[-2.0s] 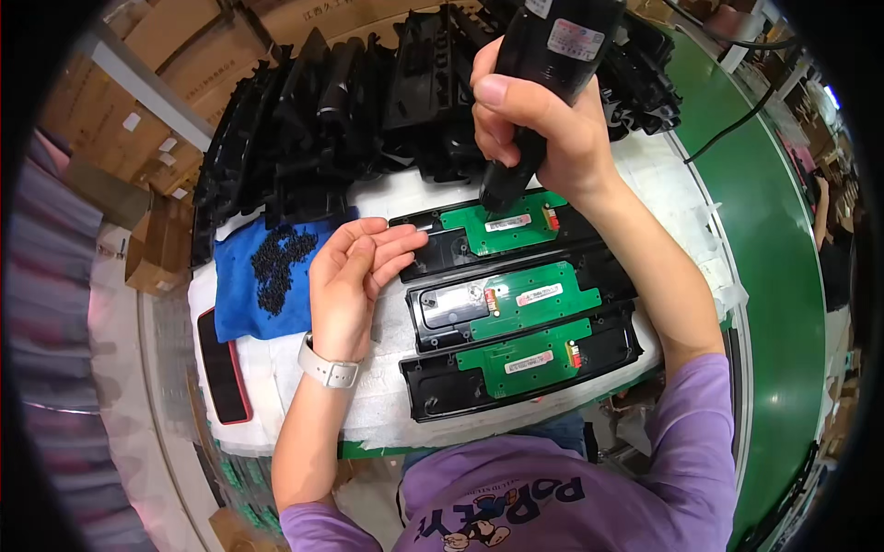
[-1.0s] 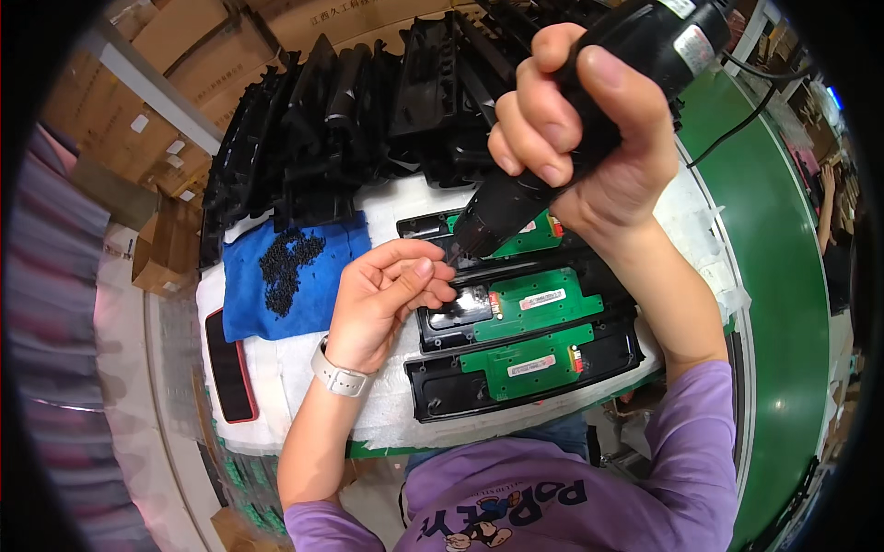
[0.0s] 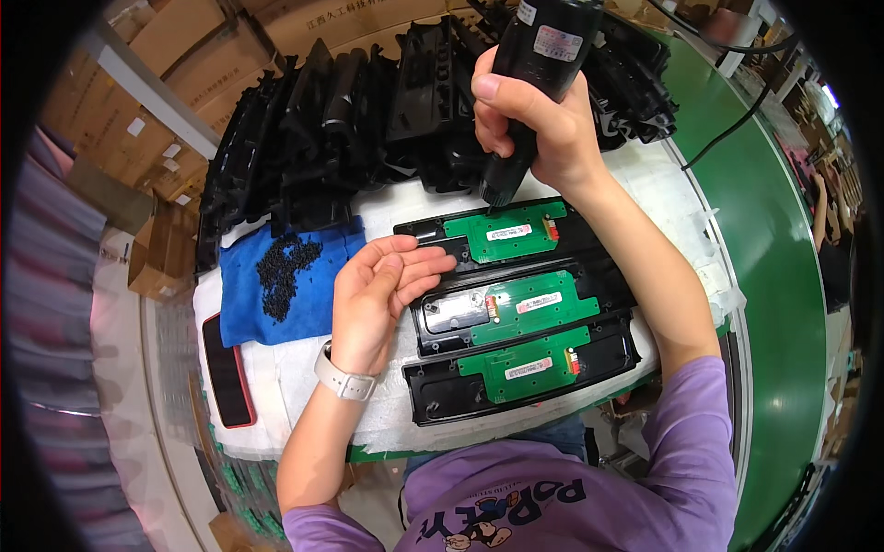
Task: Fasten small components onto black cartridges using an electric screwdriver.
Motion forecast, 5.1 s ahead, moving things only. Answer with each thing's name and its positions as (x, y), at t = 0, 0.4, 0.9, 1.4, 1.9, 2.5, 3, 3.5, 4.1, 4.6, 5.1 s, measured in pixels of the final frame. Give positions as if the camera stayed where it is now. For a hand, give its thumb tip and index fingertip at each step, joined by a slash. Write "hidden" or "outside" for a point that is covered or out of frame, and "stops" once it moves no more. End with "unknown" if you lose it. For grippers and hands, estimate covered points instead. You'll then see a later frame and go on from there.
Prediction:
black electric screwdriver: (533, 86) (488, 86) (574, 105) (603, 137) (605, 145) (577, 84) (563, 85) (563, 91) (601, 146) (577, 109) (563, 115)
left hand: (397, 248)/(416, 242) (404, 242)/(428, 256) (411, 250)/(428, 253) (410, 255)/(440, 283) (417, 260)/(449, 289) (383, 248)/(400, 235) (357, 228)/(390, 245) (397, 250)/(406, 247) (448, 292)/(451, 274) (406, 255)/(408, 235) (391, 252)/(398, 232)
right hand: (484, 87)/(484, 96) (432, 106)/(460, 121) (553, 60)/(513, 69) (645, 68)/(567, 63) (646, 97)/(560, 86) (538, 70)/(535, 80) (523, 81)/(523, 92) (503, 115)/(515, 124) (625, 72)/(554, 72) (529, 120)/(521, 130) (515, 133)/(512, 144)

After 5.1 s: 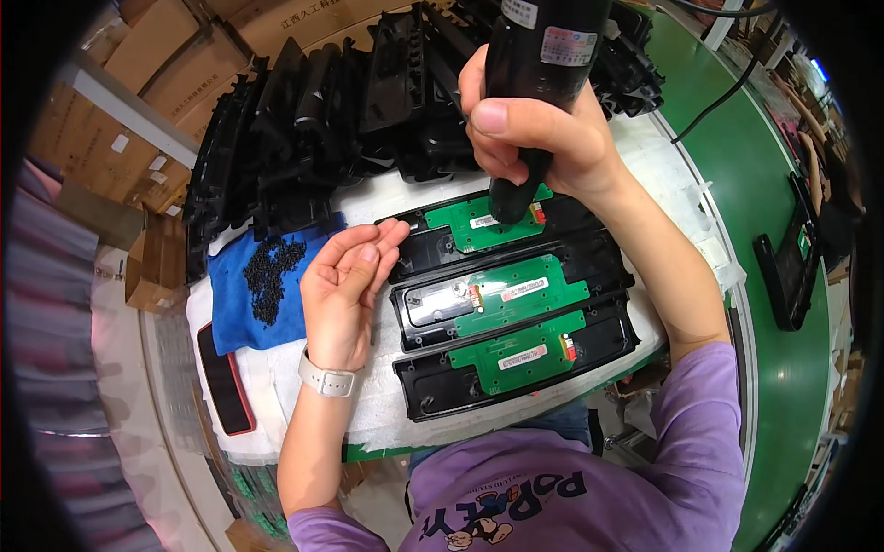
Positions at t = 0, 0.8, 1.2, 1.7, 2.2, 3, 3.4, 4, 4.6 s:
black electric screwdriver: (535, 90) (569, 133) (593, 133) (599, 134) (538, 84) (555, 102) (551, 160) (589, 137) (596, 132)
left hand: (372, 247)/(379, 226) (454, 292)/(463, 277) (442, 281)/(452, 273) (438, 287)/(443, 269) (366, 254)/(364, 231) (368, 239)/(399, 228) (405, 255)/(444, 245) (441, 283)/(443, 276) (455, 300)/(444, 290)
right hand: (482, 112)/(483, 125) (600, 46)/(524, 61) (653, 51)/(567, 46) (635, 55)/(554, 45) (483, 106)/(483, 117) (478, 174)/(473, 148) (576, 152)/(512, 133) (673, 70)/(587, 54) (577, 80)/(511, 75)

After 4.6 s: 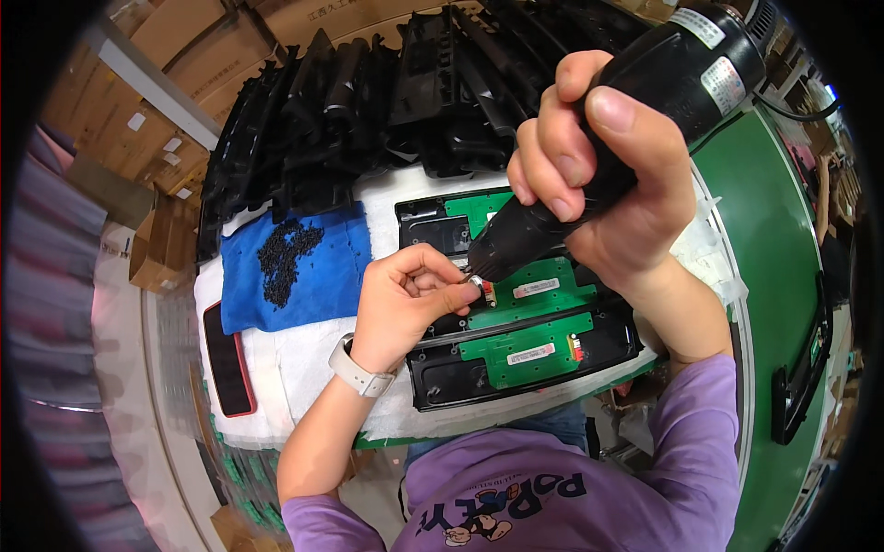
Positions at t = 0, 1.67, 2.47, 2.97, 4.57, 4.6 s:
black electric screwdriver: (622, 135) (646, 130) (606, 135) (644, 119) (578, 161) (583, 159)
left hand: (470, 292)/(461, 281) (451, 265)/(448, 262) (478, 289)/(463, 257) (461, 262)/(454, 231) (462, 285)/(462, 271) (463, 287)/(463, 274)
right hand: (609, 88)/(551, 79) (694, 114)/(628, 73) (625, 63)/(584, 74) (608, 108)/(591, 103) (658, 118)/(564, 95) (674, 112)/(576, 85)

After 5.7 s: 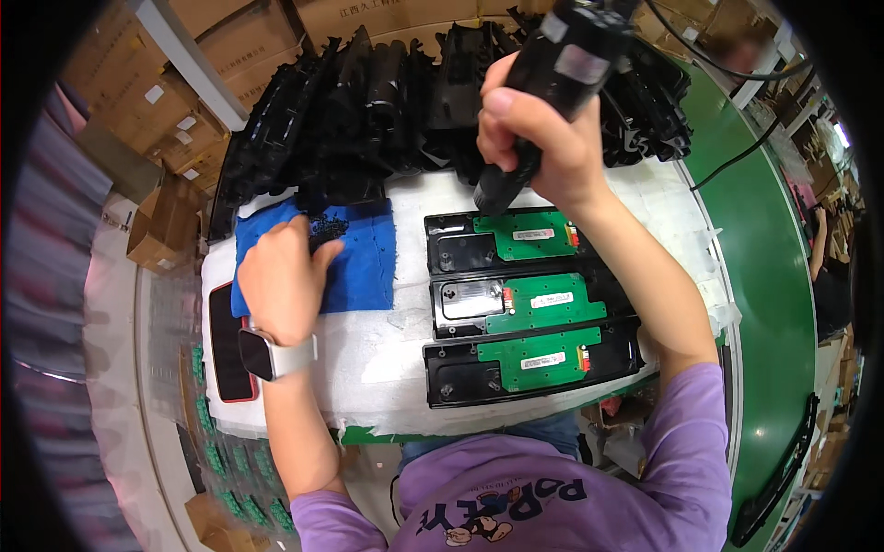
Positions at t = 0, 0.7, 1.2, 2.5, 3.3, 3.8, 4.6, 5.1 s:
black electric screwdriver: (546, 97) (481, 99) (588, 109) (648, 170) (668, 131) (653, 124) (704, 207) (685, 224)
left hand: (337, 250)/(305, 242) (327, 236)/(323, 243) (407, 229)/(416, 248) (476, 286)/(478, 278) (444, 251)/(440, 248) (429, 237)/(427, 237) (478, 266)/(484, 267) (500, 296)/(502, 292)
right hand: (495, 99)/(493, 100) (430, 122)/(445, 129) (539, 127)/(520, 115) (670, 117)/(620, 98) (647, 103)/(633, 102) (630, 102)/(626, 112) (737, 168)/(710, 149) (732, 179)/(707, 156)

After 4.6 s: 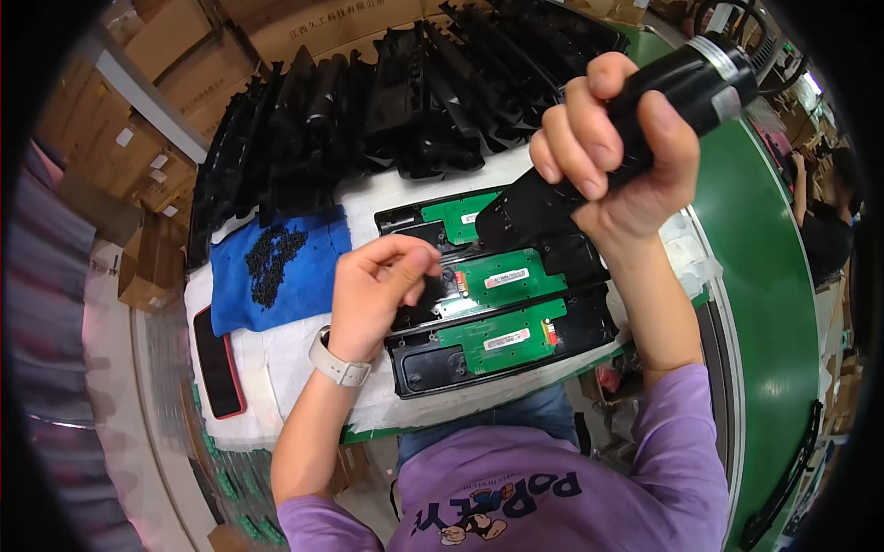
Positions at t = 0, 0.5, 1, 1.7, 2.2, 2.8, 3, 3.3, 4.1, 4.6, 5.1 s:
black electric screwdriver: (622, 145) (603, 167) (618, 156) (596, 145) (645, 192) (630, 204) (631, 203) (634, 213) (644, 221) (623, 173) (615, 176)
left hand: (427, 253)/(434, 253) (452, 279)/(455, 275) (397, 243)/(418, 229) (414, 238)/(422, 245) (445, 266)/(442, 277) (464, 285)/(463, 289) (465, 284)/(464, 288) (467, 293)/(467, 300) (457, 284)/(462, 310) (409, 257)/(412, 232) (413, 257)/(426, 242)
right hand: (652, 97)/(611, 82) (648, 109)/(606, 89) (584, 148)/(564, 138) (535, 174)/(546, 181) (688, 152)/(648, 126) (704, 170)/(649, 134) (704, 170)/(649, 134) (707, 188)/(653, 153) (712, 197)/(654, 159) (576, 194)/(559, 184) (549, 221)/(551, 199)

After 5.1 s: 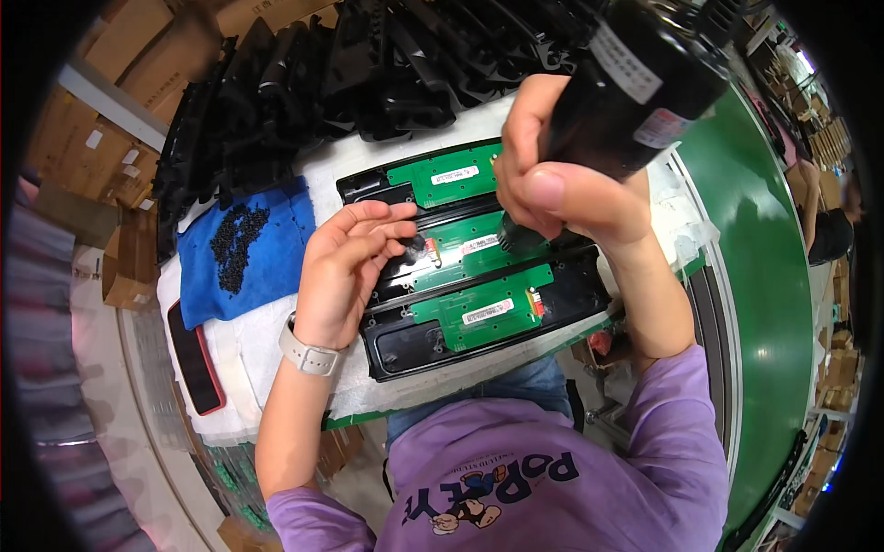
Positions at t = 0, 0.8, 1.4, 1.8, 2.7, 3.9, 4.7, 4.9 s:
black electric screwdriver: (608, 121) (622, 172) (631, 167) (619, 173) (621, 168) (646, 226) (658, 179) (658, 186)
left hand: (380, 227)/(392, 209) (386, 209)/(439, 211) (437, 258)/(443, 262) (450, 277)/(442, 275) (451, 288)/(435, 275) (462, 288)/(447, 265) (232, 229)/(229, 233) (258, 206)/(271, 206)
right hand: (526, 176)/(529, 151) (725, 170)/(640, 97) (727, 127)/(675, 81) (722, 140)/(667, 94) (701, 127)/(637, 81) (545, 292)/(562, 235) (657, 224)/(624, 156) (663, 216)/(623, 153)

